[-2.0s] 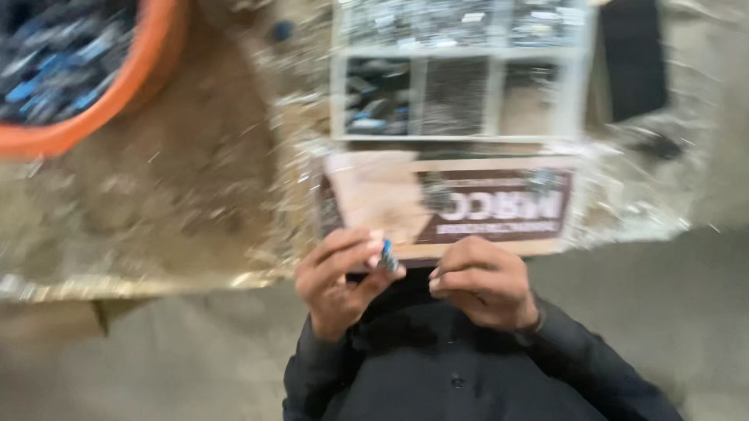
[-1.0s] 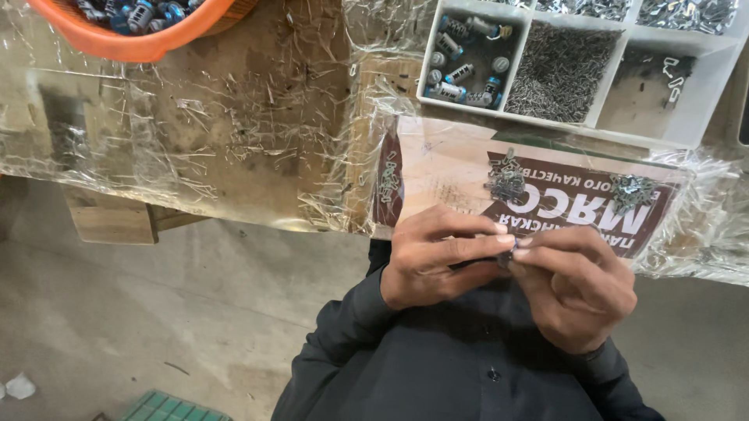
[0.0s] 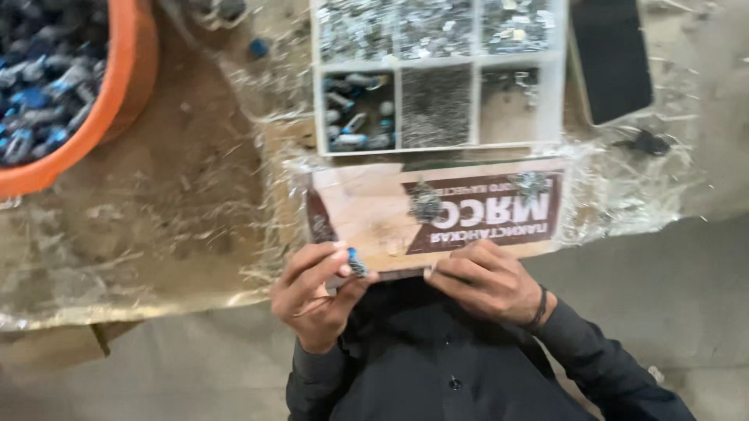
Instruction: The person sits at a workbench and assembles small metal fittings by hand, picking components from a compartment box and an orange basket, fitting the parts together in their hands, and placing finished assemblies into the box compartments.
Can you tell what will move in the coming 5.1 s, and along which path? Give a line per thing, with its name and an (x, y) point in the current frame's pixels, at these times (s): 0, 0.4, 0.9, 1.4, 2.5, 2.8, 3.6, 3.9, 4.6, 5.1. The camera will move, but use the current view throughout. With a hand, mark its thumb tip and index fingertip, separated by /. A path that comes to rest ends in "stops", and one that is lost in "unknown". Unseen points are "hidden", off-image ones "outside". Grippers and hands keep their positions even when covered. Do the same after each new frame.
grey lock cylinder with blue cap: (356, 262) (439, 266) (449, 269) (448, 259) (463, 276) (464, 276) (458, 267) (456, 281) (433, 272) (445, 268)
left hand: (373, 273)/(344, 254) (445, 280)/(429, 255) (450, 282)/(442, 253) (450, 275)/(466, 258) (467, 291)/(459, 265) (466, 290)/(460, 265) (455, 282)/(453, 257) (457, 298)/(450, 270) (440, 285)/(425, 263) (447, 284)/(434, 257)
right hand: (441, 286)/(431, 274) (471, 246)/(474, 242) (471, 257)/(476, 259) (473, 266)/(487, 247) (481, 270)/(485, 248) (485, 278)/(494, 275) (474, 272)/(468, 270) (467, 278)/(466, 254) (468, 298)/(471, 289) (474, 271)/(476, 264)

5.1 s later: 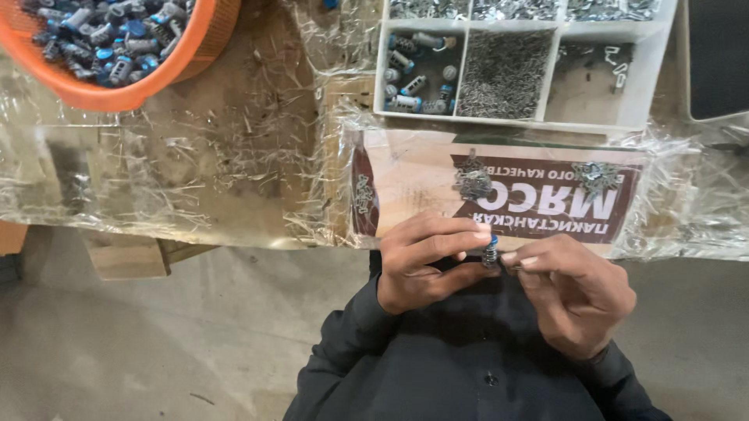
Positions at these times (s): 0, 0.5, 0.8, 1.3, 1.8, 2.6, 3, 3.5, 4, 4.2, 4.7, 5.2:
grey lock cylinder with blue cap: (490, 251) (495, 252) (492, 249) (488, 239) (473, 236) (482, 240) (484, 242) (452, 215) (453, 237) (462, 235) (468, 227) hidden
black-headed keys on ring: (740, 150) (740, 150) (740, 150) (740, 150) (663, 217) (534, 236) (519, 237) (600, 234) (509, 235) (515, 229) (497, 226) hidden
left hand: (489, 269)/(481, 237) (491, 268)/(487, 237) (489, 265)/(484, 233) (478, 247)/(489, 231) (465, 242)/(474, 230) (478, 247)/(481, 232) (478, 249)/(479, 237) (444, 227)/(449, 212) (453, 242)/(448, 228) (465, 240)/(459, 228) (474, 238)/(464, 212) (379, 206)/(355, 185)
right hand: (521, 261)/(525, 254) (505, 260)/(513, 251) (513, 267)/(520, 233) (638, 211)/(649, 205) (679, 228)/(701, 210) (538, 238)/(549, 223) (512, 241)/(524, 222) (600, 242)/(619, 233) (516, 238)/(521, 228) (517, 230)/(518, 218) (498, 226)/(501, 208) (663, 100)/(738, 8)

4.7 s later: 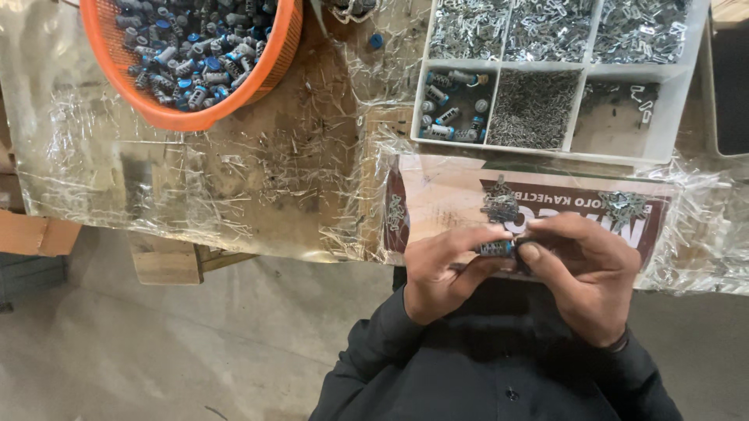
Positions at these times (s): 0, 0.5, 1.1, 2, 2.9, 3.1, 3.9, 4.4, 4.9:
grey lock cylinder with blue cap: hidden hidden hidden hidden (539, 168) (582, 180) (593, 149) (520, 106) (531, 108)
left hand: (502, 259)/(494, 232) (410, 223)/(389, 203) (430, 252)/(345, 214) (494, 236)/(402, 161) (518, 189)/(530, 175) (587, 214)/(593, 189) (577, 178)/(594, 138) (531, 115)/(524, 74) (538, 126)/(527, 84)
right hand: (527, 249)/(530, 231) (691, 133)/outside (532, 262)/(527, 241) (531, 267)/(523, 242) (571, 195)/(578, 169) (582, 183)/(570, 164) (575, 174)/(593, 134) (535, 98)/(543, 92) (564, 97)/(568, 89)

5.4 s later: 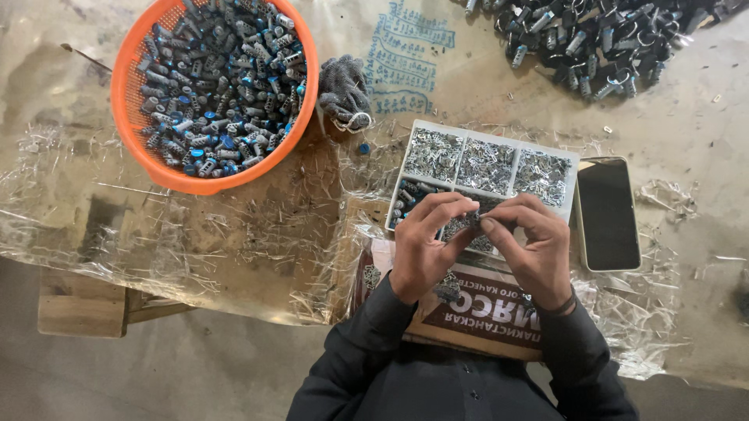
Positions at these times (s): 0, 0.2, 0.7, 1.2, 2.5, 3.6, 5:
grey lock cylinder with blue cap: (475, 219) (476, 219) (474, 221) (476, 224) (473, 227) (476, 223) (486, 229)
left hand: (476, 229)/(474, 202) (474, 230)/(473, 204) (474, 232)/(474, 204) (472, 231)/(480, 209) (475, 235)/(472, 211) (476, 232)/(473, 205) (484, 243)/(482, 217)
right hand: (488, 226)/(487, 219) (495, 218)/(494, 220) (485, 227)/(486, 221) (483, 230)/(486, 221) (484, 236)/(487, 231) (487, 223)/(498, 213) (501, 231)/(510, 216)

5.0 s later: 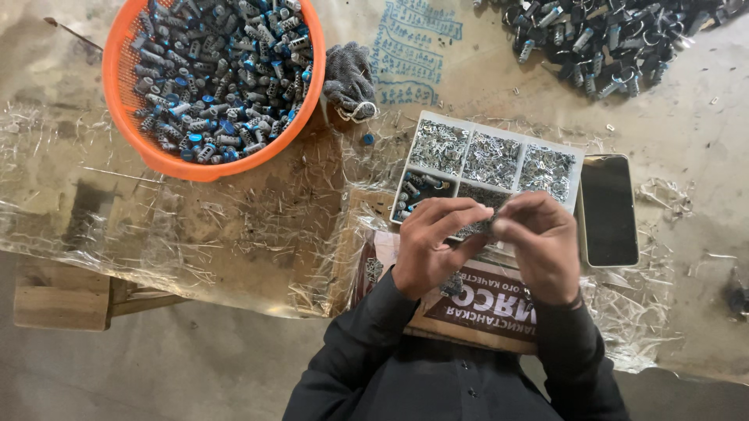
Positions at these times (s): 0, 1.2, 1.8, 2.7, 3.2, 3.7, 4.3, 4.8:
grey lock cylinder with blue cap: (488, 225) (482, 213) (484, 216) (481, 214) (480, 212) (482, 218) (476, 216) (472, 207)
left hand: (486, 238)/(485, 212) (482, 226)/(477, 197) (483, 228)/(482, 200) (479, 224)/(484, 199) (479, 222)/(478, 194) (479, 226)/(481, 199) (477, 224)/(473, 199) (471, 219)/(469, 191)
right hand: (503, 226)/(512, 211) (495, 209)/(492, 204) (498, 210)/(495, 208) (496, 217)/(510, 194) (500, 216)/(516, 194) (492, 225)/(504, 199) (491, 219)/(491, 213) (481, 201)/(489, 191)

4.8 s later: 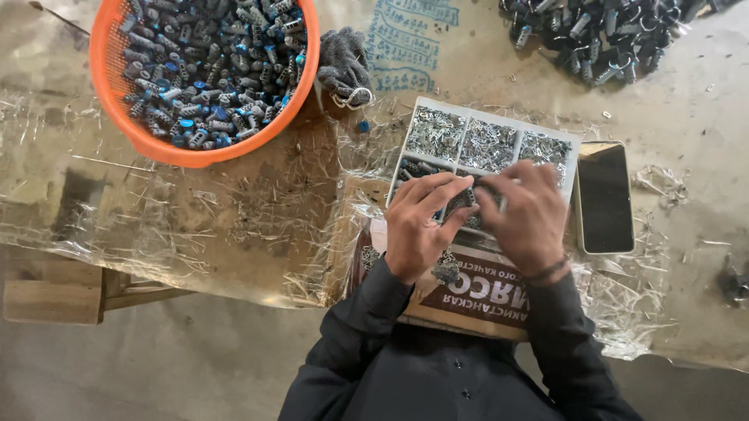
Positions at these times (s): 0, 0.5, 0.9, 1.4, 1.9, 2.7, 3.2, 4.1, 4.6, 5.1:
grey lock cylinder with blue cap: (469, 196) (473, 200) (472, 201) (473, 202) (441, 222) (439, 220) (489, 343) (463, 331) (478, 344) (483, 350)
black-headed keys on ring: hidden hidden hidden hidden hidden (634, 325) (641, 292) stops
left hand: (468, 209)/(467, 180) (472, 212)/(468, 182) (473, 214)/(469, 185) (475, 214)/(469, 185) (451, 238)/(439, 206) (446, 235)/(432, 204) (492, 359)/(493, 331) (467, 341)/(462, 315) (477, 357)/(479, 327) (475, 362)/(486, 336)
right hand: (478, 191)/(486, 181) (487, 198)/(491, 194) (487, 199)/(486, 193) (501, 195)/(504, 191) (577, 264)/(592, 237) (634, 308)/(631, 299) (638, 313)/(651, 322) (480, 362)/(483, 351) (505, 346)/(519, 345) (489, 361)/(495, 343)

